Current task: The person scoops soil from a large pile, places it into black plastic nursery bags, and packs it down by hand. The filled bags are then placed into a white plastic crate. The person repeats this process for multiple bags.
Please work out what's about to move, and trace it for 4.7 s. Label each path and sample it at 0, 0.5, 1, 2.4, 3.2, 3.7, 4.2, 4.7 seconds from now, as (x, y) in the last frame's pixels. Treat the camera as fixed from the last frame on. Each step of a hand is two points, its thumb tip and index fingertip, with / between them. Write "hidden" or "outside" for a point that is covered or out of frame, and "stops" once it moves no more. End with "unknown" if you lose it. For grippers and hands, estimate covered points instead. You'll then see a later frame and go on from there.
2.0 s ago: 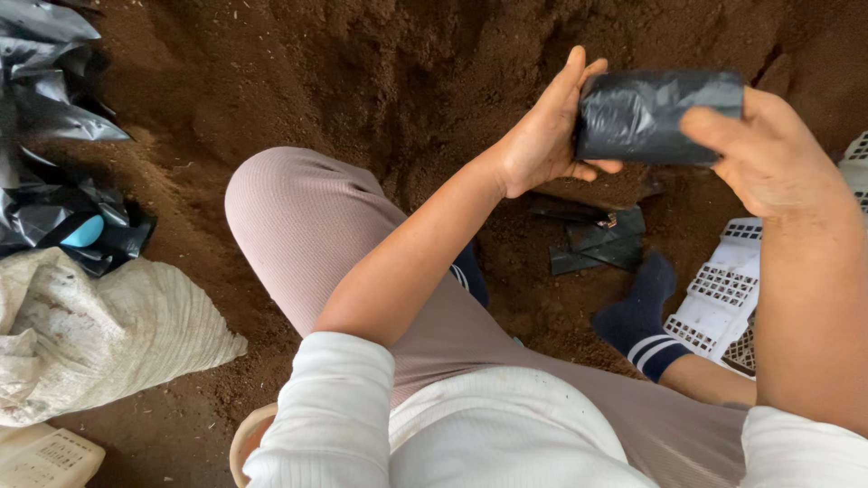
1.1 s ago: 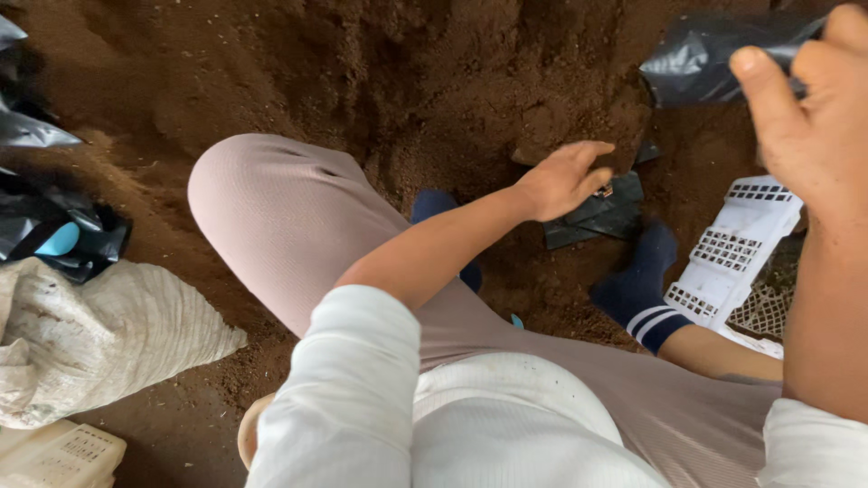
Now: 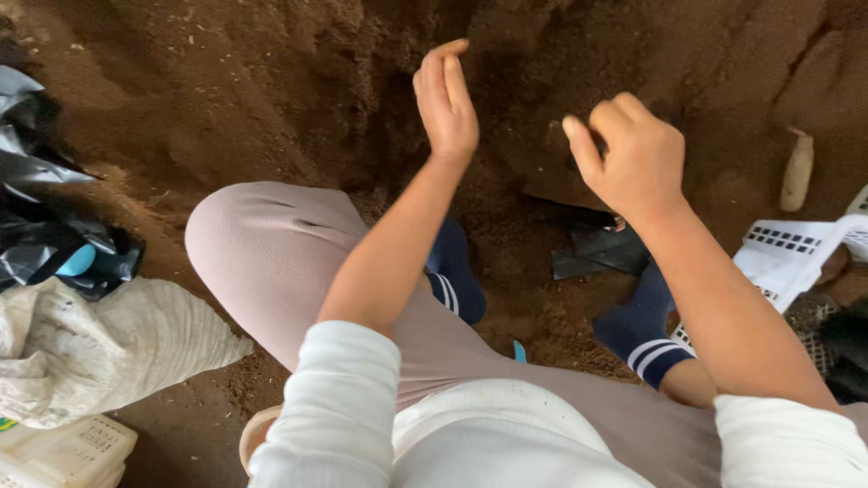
black plastic nursery bag: (649, 167) (632, 160) (632, 160) (614, 155) (625, 154) (623, 157) (617, 153) (612, 148)
left hand: (456, 60)/(460, 42) (477, 80)/(467, 68) (552, 9)/outside (592, 147)/(614, 118) (589, 147)/(621, 121) (592, 153)/(623, 126) (597, 146)/(621, 120) (595, 145)/(572, 134)
right hand: (571, 128)/(597, 140) (522, 36)/(520, 40) (661, 14)/outside (737, 118)/(679, 135) (607, 221)/(632, 214) (626, 203)/(654, 203) (618, 200)/(622, 151) (633, 204)/(631, 151)

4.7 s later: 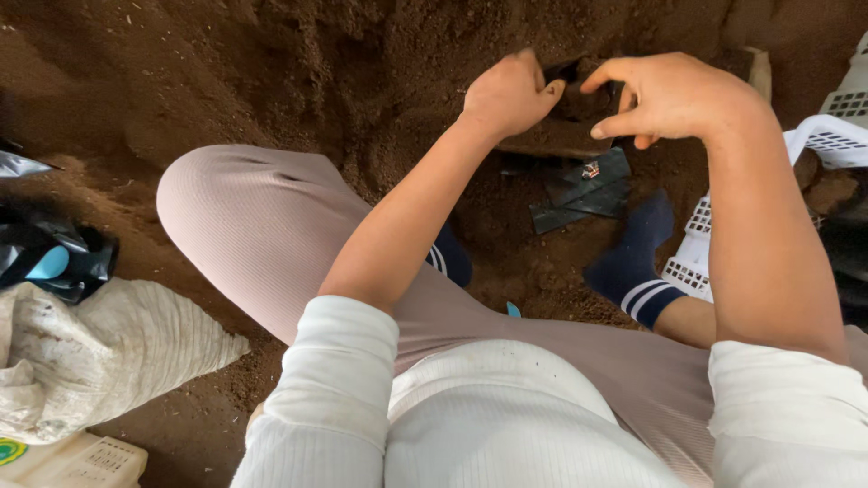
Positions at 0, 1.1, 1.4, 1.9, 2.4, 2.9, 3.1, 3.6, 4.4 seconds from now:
black plastic nursery bag: (570, 88) (571, 88) (559, 108) (571, 99) (567, 103) (567, 103) (567, 103) (560, 98) (571, 98)
left hand: (553, 89)/(531, 84) (548, 78)/(530, 79) (529, 97)/(518, 108) (545, 97)/(530, 102) outside outside outside (540, 66)/(522, 63) (540, 85)/(532, 79)
right hand: (596, 137)/(588, 87) (587, 97)/(595, 107) (588, 99)/(594, 118) (597, 88)/(608, 113) outside outside outside/(642, 32) (582, 58)/(581, 94) (597, 94)/(602, 115)

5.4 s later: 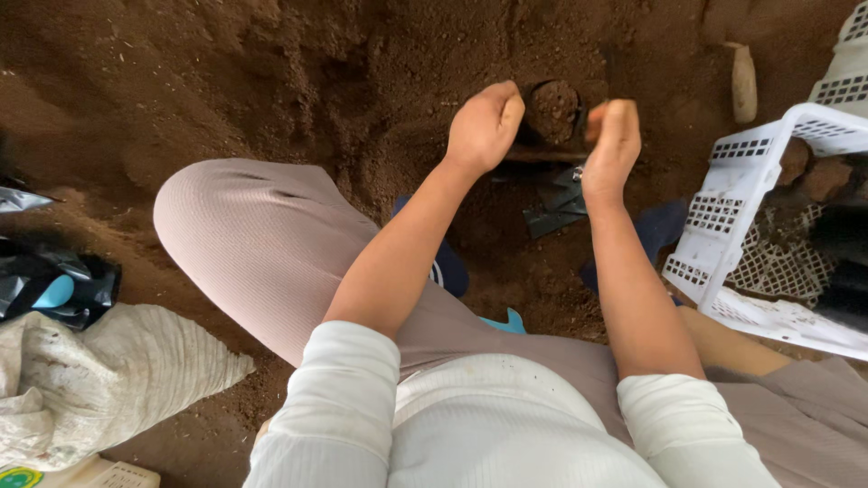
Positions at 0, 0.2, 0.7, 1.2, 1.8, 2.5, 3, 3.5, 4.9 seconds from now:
black plastic nursery bag: (551, 111) (548, 113) (552, 111) (549, 111) (718, 149) (813, 250) (820, 230) stops
black plastic nursery bag: hidden hidden hidden hidden hidden (607, 88) (607, 88) (607, 88) (643, 83)
left hand: (517, 99)/(514, 110) (508, 91)/(515, 116) (527, 104)/(504, 120) (519, 106)/(508, 108) (693, 138)/(668, 135) (824, 230)/(801, 222) (805, 229)/(793, 212) (826, 244)/(825, 227) (548, 129)/(555, 108)
right hand: (614, 90)/(590, 107) (603, 85)/(555, 67) (591, 98)/(594, 111) (578, 111)/(582, 134) (745, 170)/(748, 168) (818, 268)/(797, 276) (834, 245)/(818, 249) (838, 233)/(825, 262) (645, 76)/(661, 61)

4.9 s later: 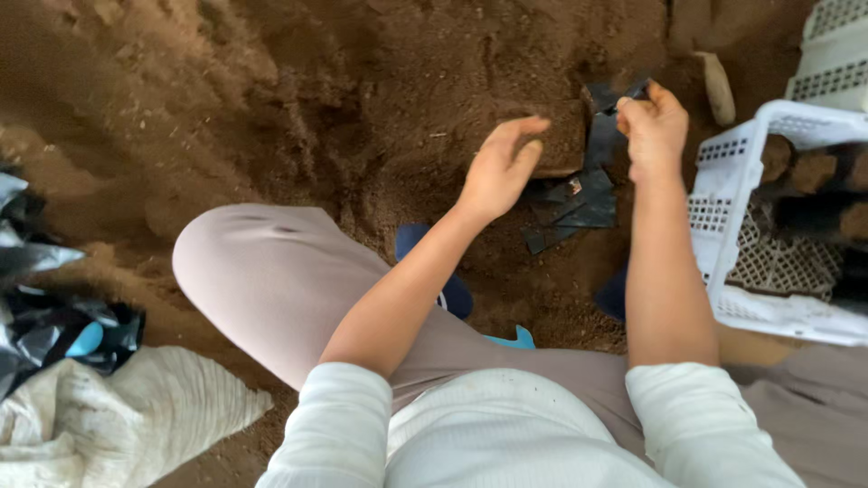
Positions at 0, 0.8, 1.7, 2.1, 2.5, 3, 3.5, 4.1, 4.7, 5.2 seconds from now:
black plastic nursery bag: (617, 98) (554, 88) (622, 174) (586, 135) (571, 103) (589, 110) (673, 110) (621, 121) (612, 129) (608, 129)
black plastic nursery bag: (635, 95) (665, 87) (627, 143) (617, 159) (602, 162) (602, 162) (602, 162) hidden hidden hidden
left hand: (531, 148)/(537, 128) (515, 96)/(537, 105) (548, 151)/(608, 145) (542, 130)/(573, 111) (532, 120)/(544, 97) (539, 122)/(547, 95) (590, 156)/(593, 123) (591, 148)/(596, 122) (583, 143)/(597, 116) (583, 144)/(597, 119)
right hand: (618, 91)/(632, 76) (694, 84)/(709, 69) (603, 155)/(613, 137) (664, 107)/(664, 119) (610, 109)/(609, 111) (622, 100)/(626, 102) (676, 102)/(691, 110) (614, 120)/(613, 120) (630, 140)/(625, 132) (632, 136)/(624, 133)

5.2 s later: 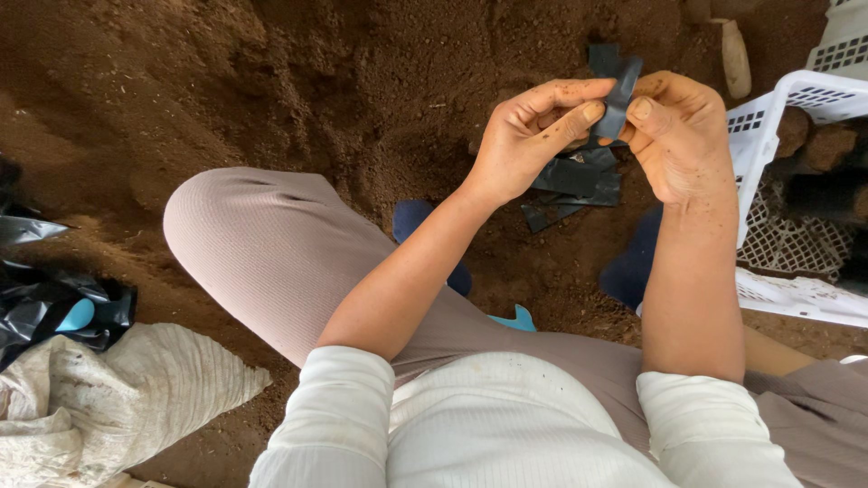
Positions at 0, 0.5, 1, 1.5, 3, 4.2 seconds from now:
black plastic nursery bag: (618, 98) (619, 101) (591, 84) (603, 73) (547, 82) (529, 70)
left hand: (591, 115)/(606, 87) (589, 116)/(609, 90) (578, 101)/(585, 99) (566, 97)/(559, 85) (519, 94)/(489, 100) (497, 74)/(478, 80)
right hand: (644, 106)/(635, 103) (646, 105)/(632, 103) (615, 99)/(613, 109) (611, 95)/(624, 97) (570, 72)/(586, 112) (548, 60)/(573, 90)

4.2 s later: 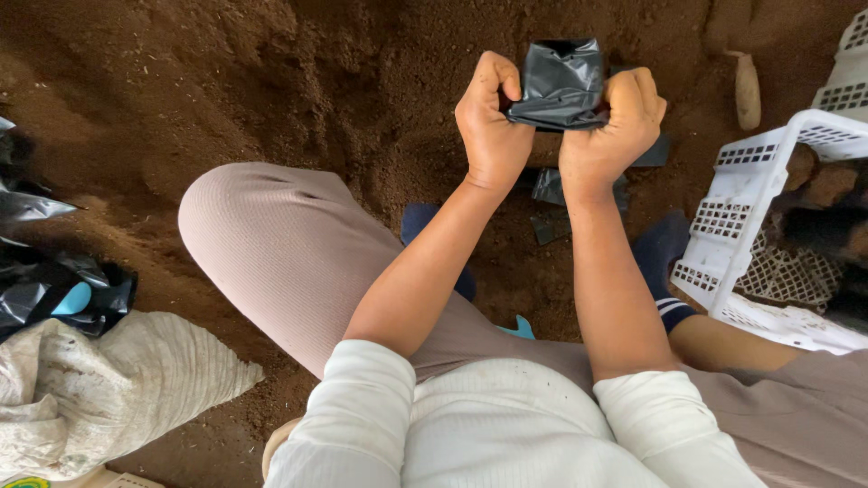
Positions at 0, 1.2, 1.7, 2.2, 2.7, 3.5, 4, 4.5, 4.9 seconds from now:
black plastic nursery bag: (560, 87) (496, 76) (439, 65) (475, 70) (472, 81) (525, 66) (540, 109) (517, 117) (518, 105)
left hand: (527, 88)/(509, 92) (463, 91)/(460, 66) (416, 83)/(427, 56) (456, 86)/(464, 60) (447, 112)/(455, 72) (505, 85)/(525, 64) (514, 122)/(533, 96) (499, 117)/(520, 89) (465, 71)/(482, 67)
right hand: (579, 78)/(602, 110) outside (560, 1)/(553, 29) outside outside/(507, 13) (511, 36)/(509, 30) (644, 27)/(619, 40) (523, 146)/(525, 129) (524, 96)/(533, 102)

